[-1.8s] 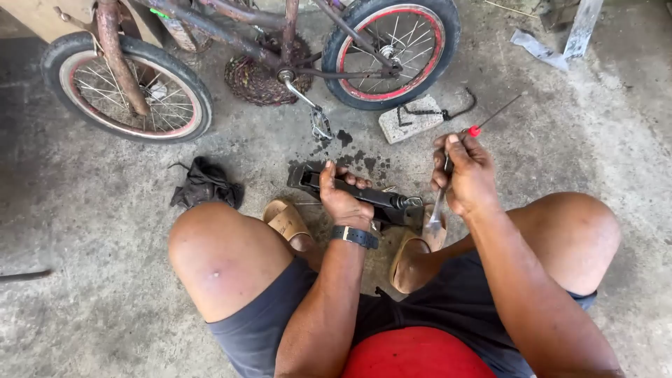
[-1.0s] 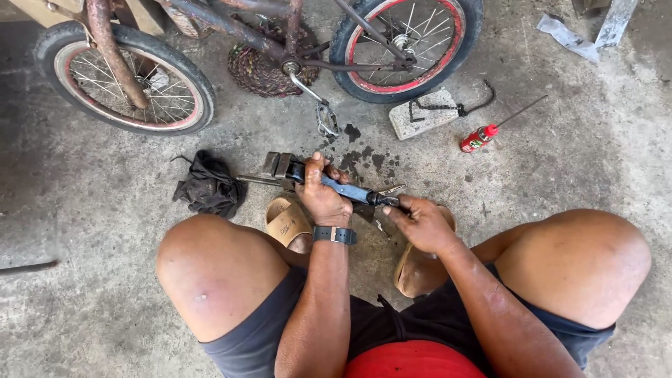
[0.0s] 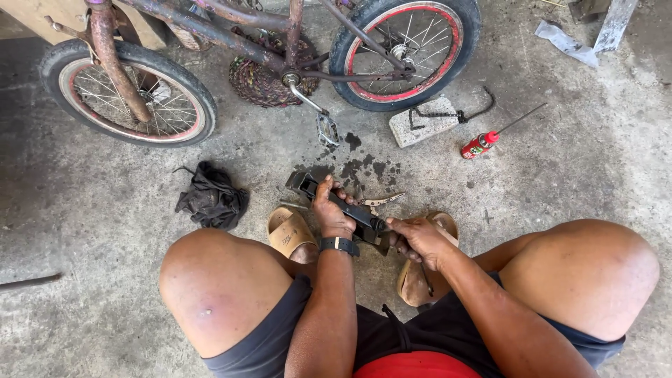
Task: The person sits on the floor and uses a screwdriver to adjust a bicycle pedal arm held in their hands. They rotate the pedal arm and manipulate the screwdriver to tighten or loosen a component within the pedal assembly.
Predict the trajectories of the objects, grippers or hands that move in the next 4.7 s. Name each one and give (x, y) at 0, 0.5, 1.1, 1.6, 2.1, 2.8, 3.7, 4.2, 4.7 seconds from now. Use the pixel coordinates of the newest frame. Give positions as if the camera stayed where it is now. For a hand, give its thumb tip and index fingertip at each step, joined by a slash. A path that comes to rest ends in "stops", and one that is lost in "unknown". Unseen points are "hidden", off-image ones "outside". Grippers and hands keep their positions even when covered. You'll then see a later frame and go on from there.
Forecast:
metal wrench: (418, 257) (417, 240) (415, 235) (416, 255) (419, 236) (418, 237) (416, 255) (411, 263) (408, 262)
right hand: (388, 218)/(392, 240) (381, 234)/(392, 245) (380, 244)/(386, 243) (378, 211)/(379, 240) (378, 245)/(393, 245) (381, 245)/(389, 243) (374, 245)/(384, 248) (379, 230)/(384, 245) (379, 230)/(387, 241)

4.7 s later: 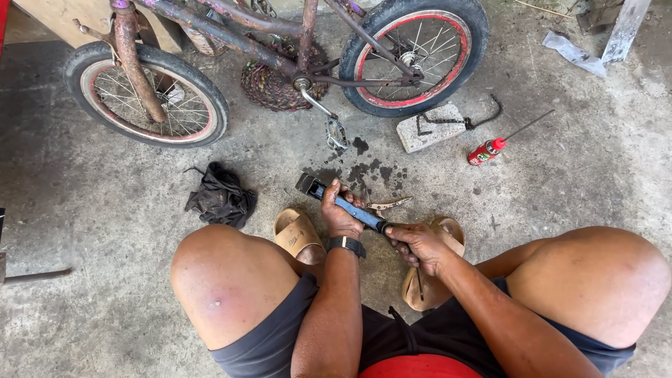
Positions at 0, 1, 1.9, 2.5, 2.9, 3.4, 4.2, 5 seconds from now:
black scissor jack: (346, 207) (346, 208) (355, 215) (355, 215) (355, 215) (355, 213) (358, 217) (353, 208)
metal wrench: (415, 262) (418, 259) (421, 245) (435, 235) (421, 246) stops
left hand: (337, 181)/(345, 190) (335, 179)/(341, 188) (345, 182)/(349, 194) (344, 181)/(347, 193) (347, 183)/(349, 193) (350, 183)/(352, 194) (358, 185)/(359, 196) (350, 177)/(354, 188)
right hand: (386, 230)/(394, 242) (390, 218)/(390, 241) (389, 245)/(395, 248) (397, 246)/(405, 246) (390, 237)/(399, 252) (390, 235)/(397, 248) (389, 245)/(401, 252) (388, 234)/(398, 248)

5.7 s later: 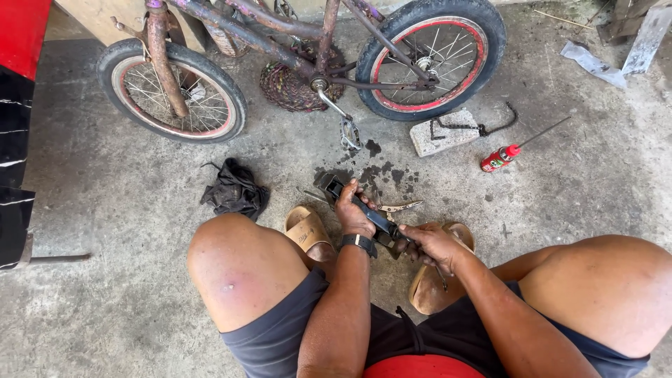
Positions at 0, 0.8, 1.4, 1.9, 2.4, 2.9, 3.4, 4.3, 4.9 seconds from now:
metal wrench: (433, 259) (430, 253) (432, 246) (432, 262) (423, 264) (428, 249) (433, 259) (432, 262) (428, 267)
right hand: (399, 224)/(400, 246) (394, 238)/(403, 249) (403, 227)/(411, 247) (398, 231)/(402, 249) (398, 229)/(402, 249) (398, 231)/(402, 248) (396, 239)/(402, 249) (396, 224)/(400, 244) (401, 228)/(403, 244)

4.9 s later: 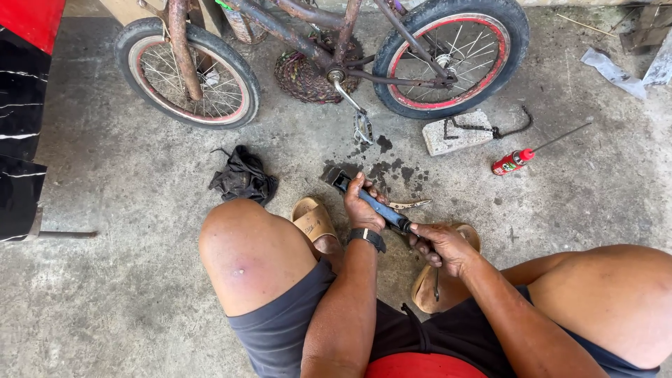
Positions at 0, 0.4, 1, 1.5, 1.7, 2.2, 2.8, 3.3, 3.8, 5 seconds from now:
metal wrench: (437, 265) (427, 269) (431, 257) (449, 244) (429, 261) (451, 243) (439, 250) (443, 246) (447, 262) (447, 258)
right hand: (412, 224)/(412, 240) (412, 222)/(407, 246) (420, 214)/(405, 236) (407, 244)/(414, 244) (415, 217)/(401, 240) (409, 242)/(415, 246) (405, 238)/(412, 247) (413, 222)/(416, 246) (409, 227)/(411, 245) (408, 229)/(410, 248)

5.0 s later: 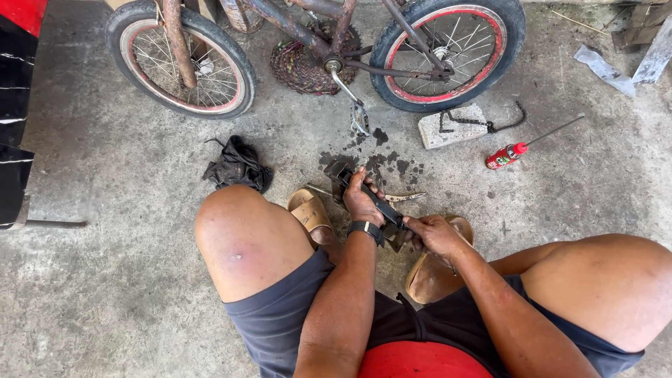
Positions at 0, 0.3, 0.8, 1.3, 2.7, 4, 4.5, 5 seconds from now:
right hand: (403, 217)/(405, 236) (404, 215)/(405, 236) (404, 217)/(405, 235) (400, 235)/(409, 249) (410, 218)/(409, 241) (409, 213)/(407, 236) (402, 230)/(411, 247) (406, 223)/(407, 240)

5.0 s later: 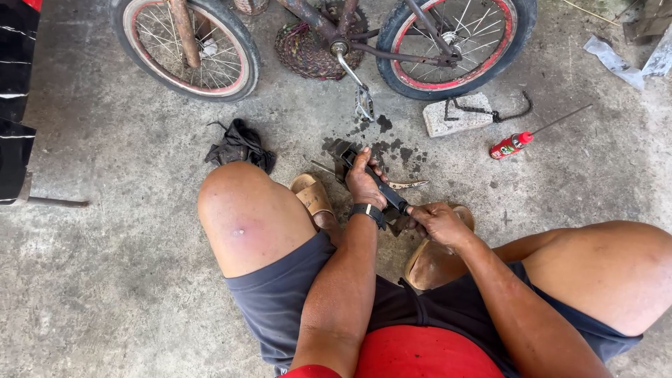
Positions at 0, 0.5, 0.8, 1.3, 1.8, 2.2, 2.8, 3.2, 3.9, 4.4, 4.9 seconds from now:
metal wrench: (440, 227) (439, 240) (432, 242) (441, 223) (445, 240) (440, 244) (439, 245) (438, 244) (431, 239) (450, 231) (451, 226)
left hand: (367, 147)/(371, 161) (361, 146)/(367, 160) (356, 145)/(363, 159) (371, 147)/(374, 162) (360, 149)/(365, 164) (362, 150)/(366, 164) (360, 151)/(366, 166) (358, 150)/(365, 165) (352, 148)/(363, 161) (368, 142)/(376, 157) (360, 147)/(370, 162)
right hand: (409, 208)/(410, 225) (410, 203)/(409, 219) (419, 193)/(409, 215) (410, 223)/(415, 221) (413, 198)/(410, 218) (408, 199)/(409, 219) (412, 196)/(407, 220) (414, 198)/(411, 219) (435, 181)/(415, 212) (422, 201)/(425, 216) (422, 194)/(421, 220)

